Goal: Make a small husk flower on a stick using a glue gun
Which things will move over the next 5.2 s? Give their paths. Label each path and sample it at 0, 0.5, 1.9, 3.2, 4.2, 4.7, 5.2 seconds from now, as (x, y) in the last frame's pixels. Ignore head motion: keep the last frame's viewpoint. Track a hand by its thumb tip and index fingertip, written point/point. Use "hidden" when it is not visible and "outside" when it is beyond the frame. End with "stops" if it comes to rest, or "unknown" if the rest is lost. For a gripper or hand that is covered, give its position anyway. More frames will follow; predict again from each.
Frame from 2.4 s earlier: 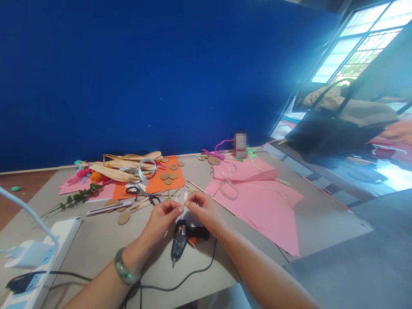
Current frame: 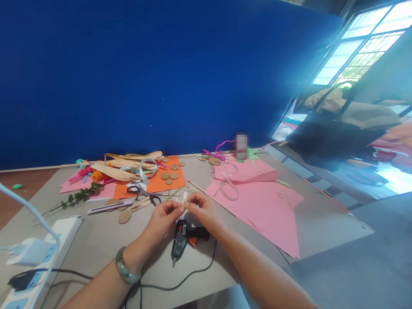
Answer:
small husk flower on a thin stick: (185, 200) (186, 200) (165, 186) (173, 190) (181, 197) (182, 198) (179, 196)
left hand: (185, 208)/(183, 210) (185, 208)/(183, 209) (168, 192)/(167, 192) (174, 198)/(172, 198) (182, 205)/(179, 206) (183, 206)/(180, 208) (181, 202)/(178, 204)

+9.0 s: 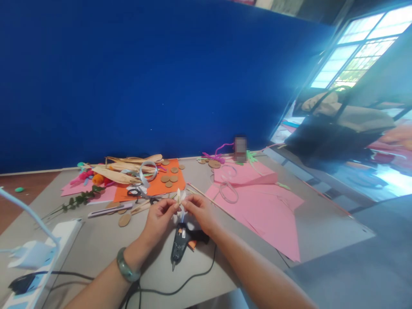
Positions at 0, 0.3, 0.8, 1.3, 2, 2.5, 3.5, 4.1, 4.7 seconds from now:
black hot glue gun: (183, 238) (183, 238) (183, 238) (183, 238) (180, 235) (188, 192) (183, 197) stops
small husk flower on a thin stick: (178, 197) (178, 197) (177, 197) (172, 194) (159, 188) (157, 187) (161, 188) stops
small pale husk petal: (183, 197) (184, 196) (184, 197) (178, 195) (165, 188) stops
left hand: (179, 204)/(180, 207) (179, 203)/(179, 208) (177, 202)/(178, 208) (175, 199)/(175, 204) (164, 192)/(163, 194) (162, 191)/(163, 193) (165, 192)/(165, 194) stops
right hand: (182, 201)/(183, 205) (182, 201)/(185, 207) (182, 201)/(185, 206) (183, 204)/(186, 207) (192, 244)/(192, 232) (185, 206)/(186, 208) (182, 203)/(177, 197) (183, 203)/(179, 200) (182, 203)/(177, 196)

